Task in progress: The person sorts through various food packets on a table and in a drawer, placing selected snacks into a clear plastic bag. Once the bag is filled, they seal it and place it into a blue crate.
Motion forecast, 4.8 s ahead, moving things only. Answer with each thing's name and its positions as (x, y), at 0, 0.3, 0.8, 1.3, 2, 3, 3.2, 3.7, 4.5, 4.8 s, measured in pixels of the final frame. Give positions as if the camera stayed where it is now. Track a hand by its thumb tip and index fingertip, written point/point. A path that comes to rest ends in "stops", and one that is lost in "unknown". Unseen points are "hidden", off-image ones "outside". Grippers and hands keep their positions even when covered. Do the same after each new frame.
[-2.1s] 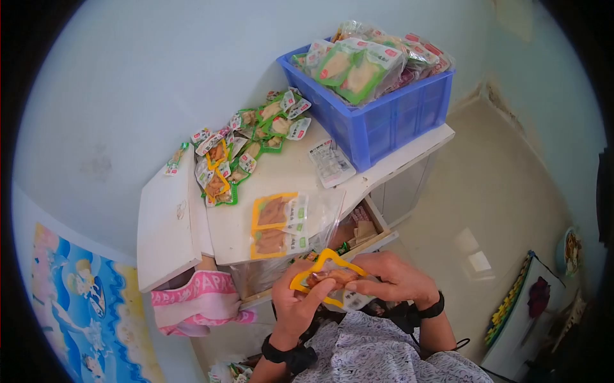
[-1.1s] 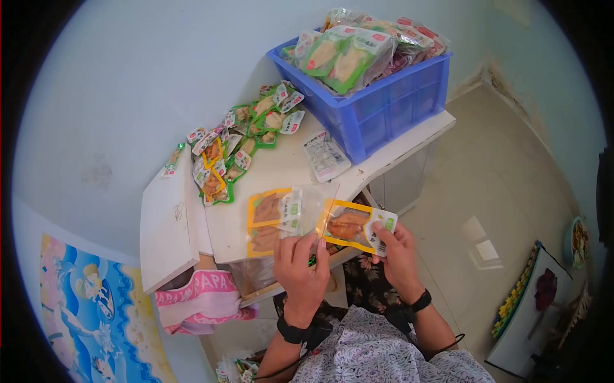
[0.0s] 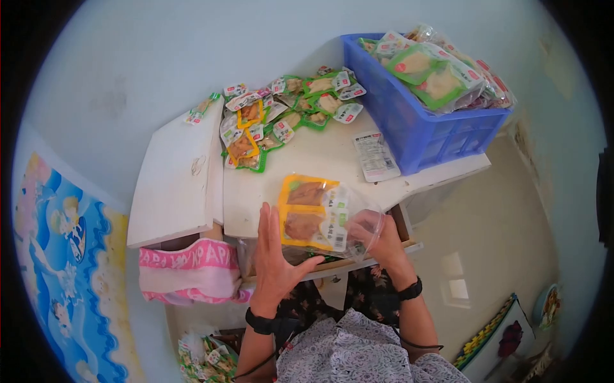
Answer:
clear zip bag of yellow snack packets: (326, 215) (313, 210) (308, 190) (316, 186) (323, 177) (326, 203) (334, 199) (334, 199) (334, 199) (346, 193)
yellow snack packet: (314, 227) (302, 221) (298, 200) (302, 198) (305, 194) (305, 211) stops
yellow snack packet: (250, 112) (250, 112) (250, 112) (250, 112) (256, 113) (231, 147) (260, 164) (348, 210) (406, 232) (416, 212)
yellow snack packet: (240, 146) (240, 146) (240, 146) (251, 133) (248, 187) stops
left hand: (319, 258)/(274, 209) (312, 245)/(281, 206) (282, 198)/(258, 169) (256, 132)/(228, 121) (254, 124)/(242, 116) (217, 151)/(208, 136) (231, 191)/(219, 170) (323, 258)/(308, 233) (361, 242)/(340, 213) (365, 216)/(359, 204)
right hand: (347, 226)/(349, 230) (330, 219)/(332, 220) (362, 193)/(360, 191) (361, 198)/(357, 193) (359, 198)/(359, 194) (371, 195)/(367, 192) (391, 204)/(384, 202) (365, 236)/(361, 229) (423, 231)/(419, 224) (433, 221)/(428, 217)

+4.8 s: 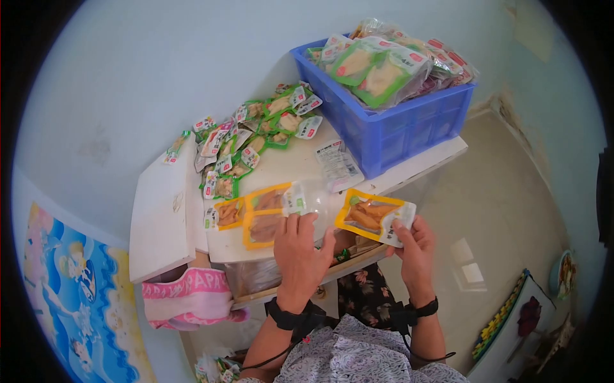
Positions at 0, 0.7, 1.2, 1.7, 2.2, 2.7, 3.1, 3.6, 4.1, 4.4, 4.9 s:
clear zip bag of yellow snack packets: (285, 214) (281, 221) (284, 219) (279, 214) (284, 212) (288, 213) (288, 213) (293, 208) (293, 214) (292, 214) (297, 217)
yellow snack packet: (266, 229) (266, 236) (282, 236) (278, 228) (280, 226) (280, 228) (280, 228) (274, 229) hidden hidden hidden
yellow snack packet: (374, 217) (292, 208) (282, 206) (273, 196) (275, 197) (278, 199) (278, 199) (283, 198) (277, 200) (278, 201) (285, 200)
yellow snack packet: (226, 215) (226, 215) (226, 215) (226, 215) (233, 213) (237, 231) (321, 282) (375, 210) (317, 214) (289, 223) (281, 228)
left hand: (325, 229)/(315, 219) (331, 239)/(332, 235) (286, 251)/(258, 219) (278, 253)/(264, 221) (240, 220)/(219, 205) (237, 246)/(237, 229) (316, 295)/(325, 283) (337, 230)/(320, 220) (335, 227)/(330, 225) (311, 232)/(303, 221) (272, 231)/(242, 214)
right hand: (398, 222)/(394, 218) (314, 212)/(312, 206) (319, 223)/(333, 187) (309, 205)/(315, 202) (328, 202)/(327, 199) (356, 203)/(349, 205) (349, 256)/(341, 250) (402, 212)/(398, 212) (348, 213)/(344, 211) (328, 225)/(324, 227) (310, 236)/(319, 240)

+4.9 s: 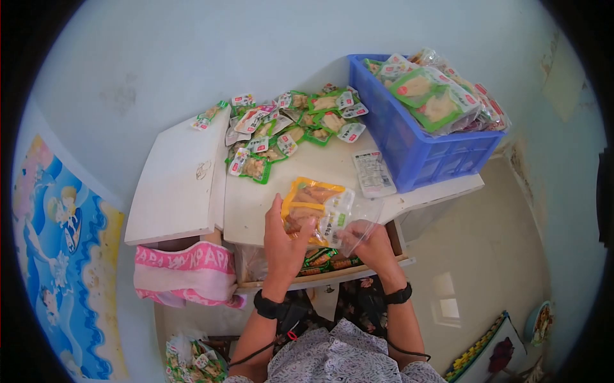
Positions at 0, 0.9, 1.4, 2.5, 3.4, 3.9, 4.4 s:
clear zip bag of yellow snack packets: (327, 214) (316, 194) (283, 200) (305, 184) (295, 190) (296, 199) (296, 193)
yellow snack packet: (320, 194) (302, 181) hidden hidden hidden hidden hidden
yellow snack packet: (312, 220) (299, 212) hidden hidden hidden hidden hidden
left hand: (309, 221)/(280, 197) (304, 230)/(266, 203) (297, 230)/(248, 189) (300, 214)/(277, 172) (291, 219)/(284, 198) (289, 220)/(281, 192) (253, 167)/(263, 159)
right hand: (341, 234)/(347, 239) (331, 177)/(320, 138) (300, 169)/(260, 147) (315, 208)/(340, 156) (309, 209)/(314, 179) (312, 218)/(313, 185) (323, 150)/(316, 146)

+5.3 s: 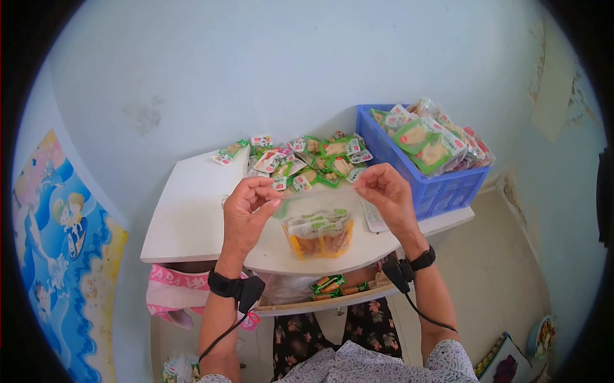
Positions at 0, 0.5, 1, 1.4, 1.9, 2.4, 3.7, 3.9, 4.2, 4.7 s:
clear zip bag of yellow snack packets: (319, 226) (318, 227) (326, 229) (320, 230) (313, 229) (321, 225) (323, 241) (322, 242) (323, 235) (331, 175)
left hand: (277, 200)/(272, 181) (278, 205)/(275, 177) (316, 199)/(312, 193) (293, 204)/(288, 200) (281, 201)/(277, 201) (308, 230)/(311, 219) (311, 250)/(306, 233) (317, 252)/(311, 233) (323, 252)/(318, 242) (322, 185)/(316, 177)
right hand: (359, 189)/(361, 179) (343, 196)/(342, 189) (350, 197)/(349, 193) (328, 203)/(332, 193) (349, 197)/(352, 195) (356, 189)/(355, 194) (352, 244)/(345, 230) (344, 256)/(343, 241) (349, 244)/(344, 238) (379, 226)/(366, 221)

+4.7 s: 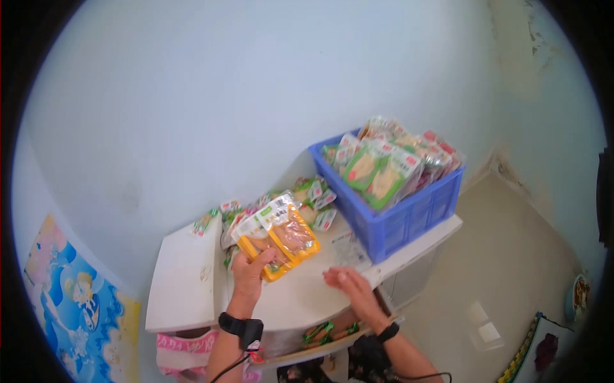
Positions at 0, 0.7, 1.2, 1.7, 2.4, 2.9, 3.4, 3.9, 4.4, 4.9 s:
clear zip bag of yellow snack packets: (277, 238) (379, 108) (384, 129) (380, 133) stops
empty clear zip bag: hidden hidden hidden hidden (270, 341) (270, 341) (264, 344) (249, 343) (271, 306) (278, 325)
left hand: (270, 250)/(266, 242) (371, 100)/(368, 102) (365, 124)/(345, 121) (269, 288)/(269, 280) (257, 363)/(256, 358) (259, 356)/(258, 347) (258, 358)/(255, 354) (221, 368)/(214, 347) (244, 349)/(245, 329) (243, 345)/(245, 339)
right hand: (342, 274)/(331, 271) (323, 301)/(315, 293) (323, 303)/(316, 296) (321, 306)/(315, 297) (316, 301)/(312, 297) (313, 298)/(310, 295) (315, 299)/(311, 297) (320, 297)/(316, 296) (317, 310)/(314, 292) (328, 300)/(328, 299)

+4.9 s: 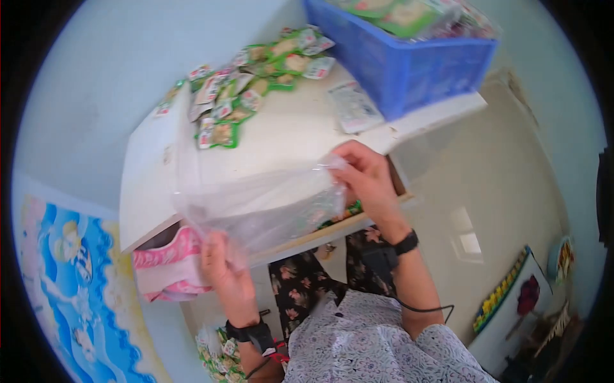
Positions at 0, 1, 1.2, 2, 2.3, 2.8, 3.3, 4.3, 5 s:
empty clear zip bag: (261, 206) (264, 187) (261, 185) (253, 184) (249, 180) (258, 174) (269, 169) (265, 163) (261, 169)
green snack packet: (219, 134) (219, 134) (219, 134) (219, 134) (219, 134) (219, 134) (219, 134) (248, 147) (270, 155)
left hand: (215, 243)/(217, 233) (310, 202)/(300, 191) (322, 208)/(312, 191) (307, 186)/(290, 170) (303, 181)/(291, 173) (268, 174)/(267, 170) (267, 177)/(264, 174) (264, 186)/(260, 177) (266, 184)/(263, 177)
right hand: (329, 163)/(329, 162) (324, 176)/(325, 164) (315, 182)/(323, 157) (326, 180)/(319, 150) (330, 185)/(318, 145) (314, 182)/(299, 177) (275, 119)/(267, 115) (240, 140)/(232, 134) (207, 141)/(204, 128)

